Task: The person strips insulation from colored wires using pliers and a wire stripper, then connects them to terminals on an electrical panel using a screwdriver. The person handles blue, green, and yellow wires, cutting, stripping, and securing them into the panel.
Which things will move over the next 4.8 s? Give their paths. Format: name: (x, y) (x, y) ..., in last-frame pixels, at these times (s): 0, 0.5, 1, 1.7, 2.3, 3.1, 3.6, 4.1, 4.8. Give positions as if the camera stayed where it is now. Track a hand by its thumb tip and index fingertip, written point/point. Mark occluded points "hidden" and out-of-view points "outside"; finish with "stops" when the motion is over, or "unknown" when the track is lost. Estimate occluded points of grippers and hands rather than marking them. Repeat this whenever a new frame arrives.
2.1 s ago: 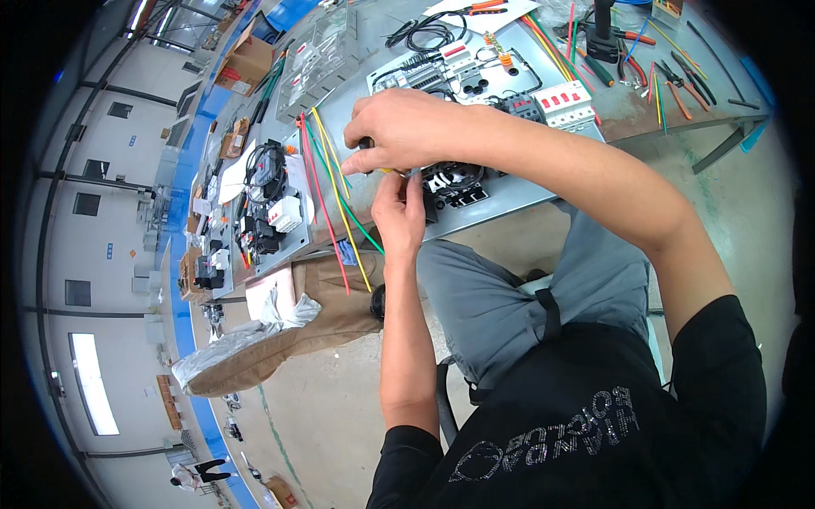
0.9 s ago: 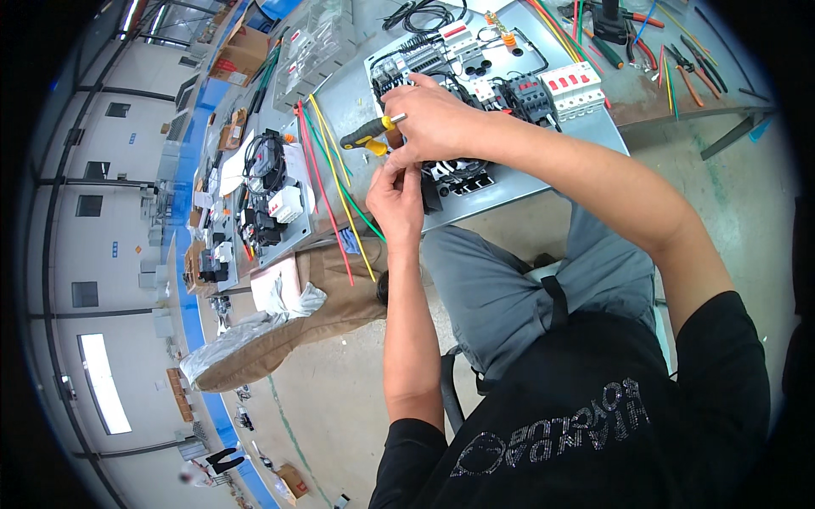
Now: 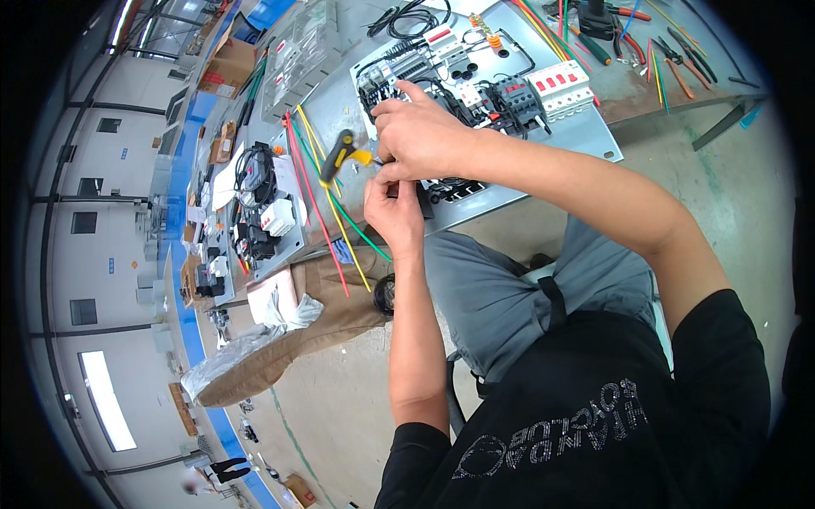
yellow and black T-handle hex wrench: (352, 155) (364, 151) (361, 146) (359, 149) (373, 165) (391, 147) (388, 138) (405, 146) (403, 139)
left hand: (406, 171)/(402, 171) (408, 172)/(404, 172) (411, 172)/(404, 171) (410, 173)/(400, 174) (427, 191)/(401, 167) stops
right hand: (390, 173)/(395, 159) (390, 174)/(401, 158) (395, 170)/(400, 159) (393, 174)/(399, 159) (403, 173)/(403, 161) (396, 168)/(403, 153) (400, 164)/(400, 148) (411, 164)/(410, 145) (408, 182)/(410, 159)

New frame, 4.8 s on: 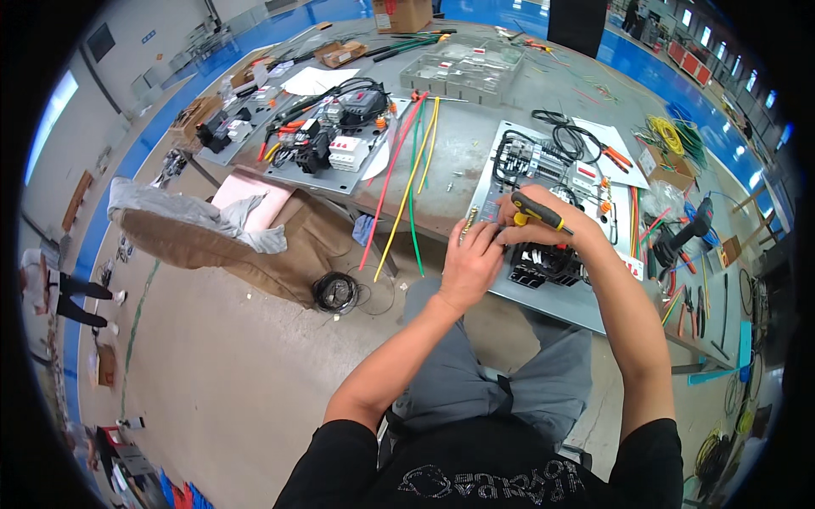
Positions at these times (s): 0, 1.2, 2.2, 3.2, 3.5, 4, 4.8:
yellow and black T-handle hex wrench: (531, 214) (534, 206) (515, 228) (542, 216) (676, 220) (684, 279) (653, 247)
small silver bolt: hidden hidden hidden (500, 243) (467, 187) (463, 172) (457, 175)
left hand: (500, 254)/(502, 238) (494, 255)/(499, 243) (494, 260)/(499, 239) (489, 246)/(492, 234) (461, 193)/(458, 182) (455, 171)/(451, 167) (394, 187)/(378, 182)
right hand: (506, 240)/(519, 229) (512, 234)/(525, 218) (497, 254)/(506, 227) (509, 235)/(524, 226) (622, 206)/(624, 218) (662, 287)/(668, 295) (639, 263)/(647, 277)

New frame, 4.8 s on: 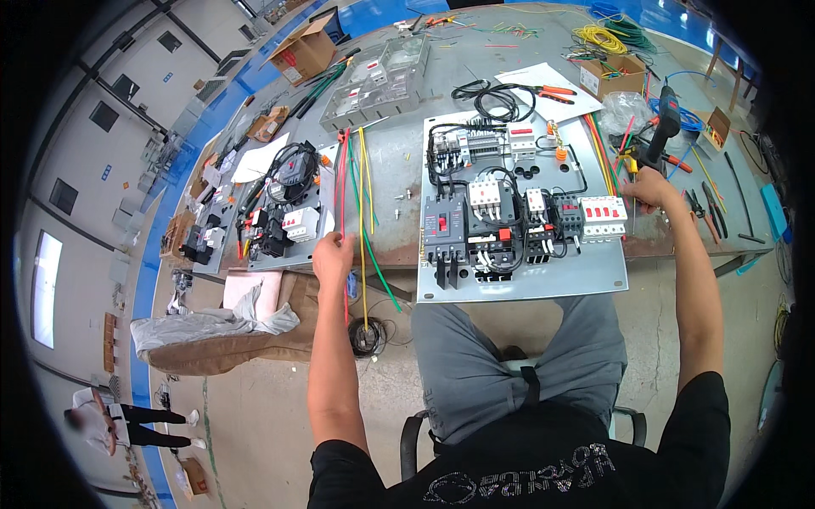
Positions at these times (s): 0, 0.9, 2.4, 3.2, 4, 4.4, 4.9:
yellow and black T-handle hex wrench: (630, 165) (637, 171) hidden (658, 214) stops
yellow double wire with ring lug: (363, 223) (327, 197) (605, 386) (593, 396) (572, 421) (580, 423) (564, 440)
left hand: (351, 236)/(338, 237) (327, 212)/(333, 219) (500, 397)/(499, 392) (503, 385)/(509, 379) (530, 411)/(535, 403) (534, 414)/(537, 412) (563, 437)/(569, 425)
right hand: (623, 190)/(638, 200) (626, 187)/(647, 199) (613, 475)/(605, 458) (666, 444)/(657, 418) (625, 456)/(608, 430) (647, 440)/(633, 427) (581, 462)/(581, 451)

